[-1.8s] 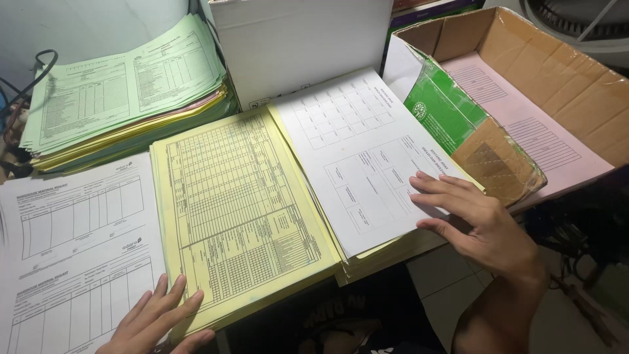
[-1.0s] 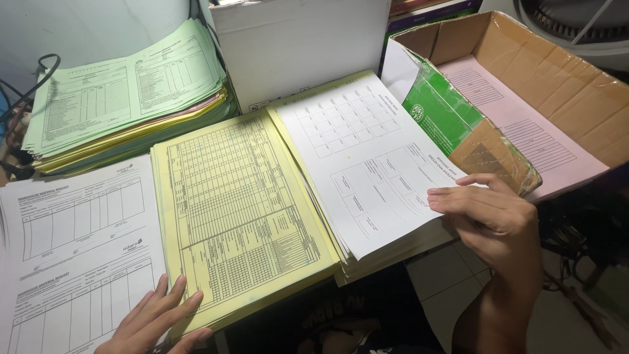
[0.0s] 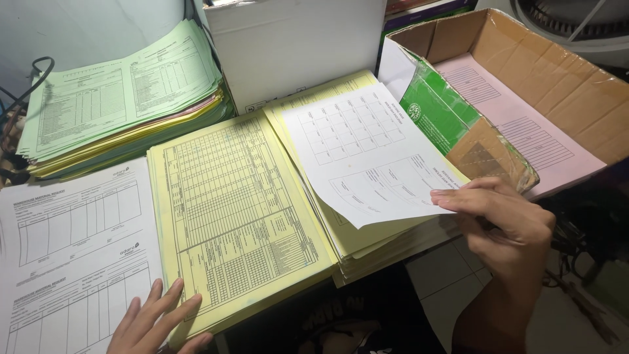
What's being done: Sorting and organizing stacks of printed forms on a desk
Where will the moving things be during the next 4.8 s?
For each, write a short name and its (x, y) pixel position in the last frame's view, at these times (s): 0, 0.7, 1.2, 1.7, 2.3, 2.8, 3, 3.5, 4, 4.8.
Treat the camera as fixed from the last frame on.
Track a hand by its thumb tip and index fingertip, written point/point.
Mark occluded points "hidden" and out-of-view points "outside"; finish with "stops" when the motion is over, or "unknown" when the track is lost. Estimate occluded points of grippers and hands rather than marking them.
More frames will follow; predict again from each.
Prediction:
white form with grid and boxes: (370, 155) (287, 193) (113, 238) (97, 264) (78, 272) (78, 275) (82, 268) stops
yellow form with emblem: (344, 228) (344, 228) (344, 228) (344, 228) (344, 228) (344, 228) (355, 162) (360, 163) (363, 164) (341, 179)
left hand: (210, 339)/(196, 296) (284, 295)/(291, 273) outside/(95, 319) outside outside outside/(81, 338) outside/(113, 335) outside/(97, 326) outside/(100, 324) outside/(106, 325)
right hand: (461, 204)/(442, 199) (340, 291)/(322, 284) (411, 214)/(409, 194) (413, 206)/(410, 190) (412, 208)/(408, 192) (419, 237)/(409, 206) (438, 226)/(415, 209) (445, 204)/(440, 210) (430, 216)/(432, 225) (383, 246)/(360, 247)

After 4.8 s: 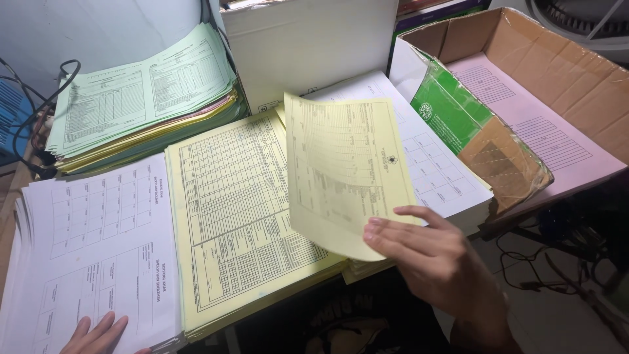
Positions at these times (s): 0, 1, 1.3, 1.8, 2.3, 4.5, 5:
yellow form with emblem: (349, 175) (249, 216) (247, 215) stops
white form with grid and boxes: (428, 162) (428, 162) (428, 162) (428, 162) (428, 162) (362, 158) (365, 157)
left hand: (152, 353)/(122, 315) outside/(129, 315) (217, 328)/(202, 285) (224, 320)/(216, 286) (226, 317)/(217, 288) unknown
right hand: (389, 241)/(366, 241) (299, 283)/(289, 271) (303, 274)/(288, 269) (390, 233)/(380, 219) (437, 234)/(428, 190) (450, 207)/(443, 204) (453, 207)/(443, 205)

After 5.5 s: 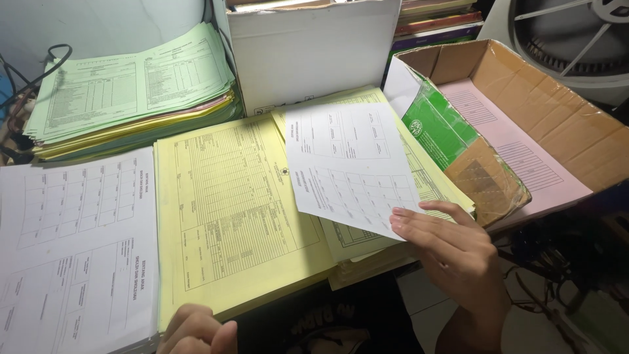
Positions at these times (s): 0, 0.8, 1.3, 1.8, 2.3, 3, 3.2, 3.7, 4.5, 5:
white form with grid and boxes: (352, 167) (237, 227) (90, 246) (85, 247) (73, 257) (83, 249) stops
yellow form with dense tables: (423, 177) (423, 177) (423, 177) (367, 171) (371, 169) (388, 182) (386, 179) (308, 186) (251, 214) (249, 211)
left hand: (234, 327)/outside (206, 316)/(237, 277) outside/(76, 325) outside/(87, 325) outside/(109, 351) (74, 339)/(77, 299) (80, 340)/(77, 301) outside/(94, 315) (207, 328)/(211, 286) (211, 325)/(209, 286)
right hand: (406, 231)/(394, 229) (351, 268)/(341, 258) (419, 242)/(412, 210) (442, 234)/(415, 217) (452, 227)/(421, 218) (454, 234)/(451, 227) (451, 233)/(435, 218) (341, 251)/(317, 245) (262, 310)/(267, 272) (419, 249)/(412, 213)

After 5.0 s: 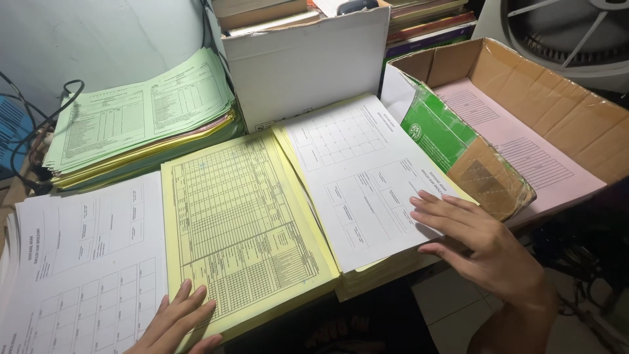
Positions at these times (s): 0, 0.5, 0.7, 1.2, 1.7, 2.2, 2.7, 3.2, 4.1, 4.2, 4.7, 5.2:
white form with grid and boxes: (375, 177) (380, 174) (378, 175) (377, 177) (366, 172) (305, 204) (244, 224) (169, 249) (91, 274) stops
bunch of yellow forms with emblem: hidden hidden hidden hidden (385, 172) (385, 172) (385, 172) (385, 172) (346, 170) (347, 170) (349, 170) (354, 159)
left hand: (218, 341)/(213, 301) (218, 343)/(216, 301) (224, 337)/(217, 302) (227, 339)/(220, 304) (229, 335)/(221, 297) (310, 345)/(322, 316) (238, 309)/(245, 292) unknown
right hand: (420, 251)/(409, 215) (453, 226)/(432, 216) (461, 220)/(436, 214) (442, 229)/(432, 221) (457, 219)/(439, 215) (359, 268)/(338, 259) (308, 297)/(292, 284) (410, 244)/(398, 211) (418, 241)/(406, 211) (425, 231)/(409, 221) (438, 226)/(411, 220) (425, 196)/(438, 196)

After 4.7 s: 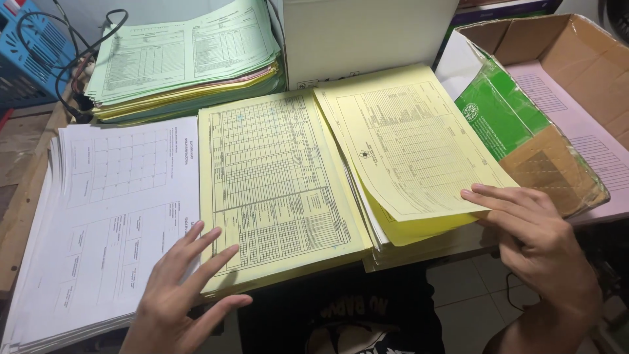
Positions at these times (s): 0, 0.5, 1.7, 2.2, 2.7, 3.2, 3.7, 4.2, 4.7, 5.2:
bunch of yellow forms with emblem: (408, 146) (415, 135) (274, 184) (274, 183) (262, 182) stops
white four-panel form: hidden (415, 142) (415, 142) (415, 142) (415, 142) (414, 145) (419, 149) (404, 158) (277, 187) (104, 219)
left hand: (245, 303)/(234, 250) (260, 290)/(259, 247) (246, 312)/(232, 259) (231, 298)/(228, 268) (238, 295)/(230, 262) (234, 290)/(228, 263) (236, 295)/(228, 261) (275, 293)/(250, 242) (287, 267)/(290, 255) (79, 296)/(94, 279)
right hand: (496, 225)/(467, 213) (489, 189)/(506, 192) (297, 273)/(295, 249) (332, 257)/(337, 256) (450, 228)/(450, 202) (521, 220)/(489, 204) (512, 207)/(504, 211) (495, 219)/(475, 223) (335, 288)/(322, 277) (446, 234)/(443, 212)

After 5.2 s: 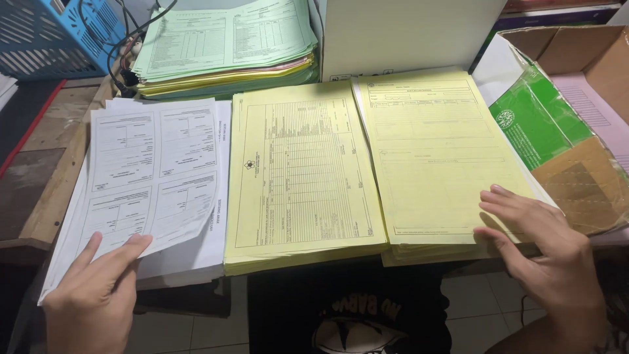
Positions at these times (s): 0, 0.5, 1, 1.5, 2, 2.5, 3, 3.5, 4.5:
bunch of mostly blank yellow forms: (437, 152) (439, 142) (443, 141) (444, 143) (450, 144) (447, 134) (446, 132) (366, 163) (301, 165)
left hand: (125, 250)/(140, 236) (177, 287)/(169, 240) (174, 276)/(171, 240) (174, 276)/(169, 240) (177, 275)/(171, 240) (178, 277)/(173, 241) (179, 275)/(173, 241) (185, 276)/(176, 237) (273, 268)/(271, 247)
right hand: (479, 229)/(479, 207) (523, 216)/(496, 206) (530, 213)/(512, 208) (515, 232)/(495, 217) (510, 222)/(526, 224) (520, 211)/(531, 195) (500, 214)/(547, 193) (439, 226)/(405, 212) (329, 262)/(313, 233)

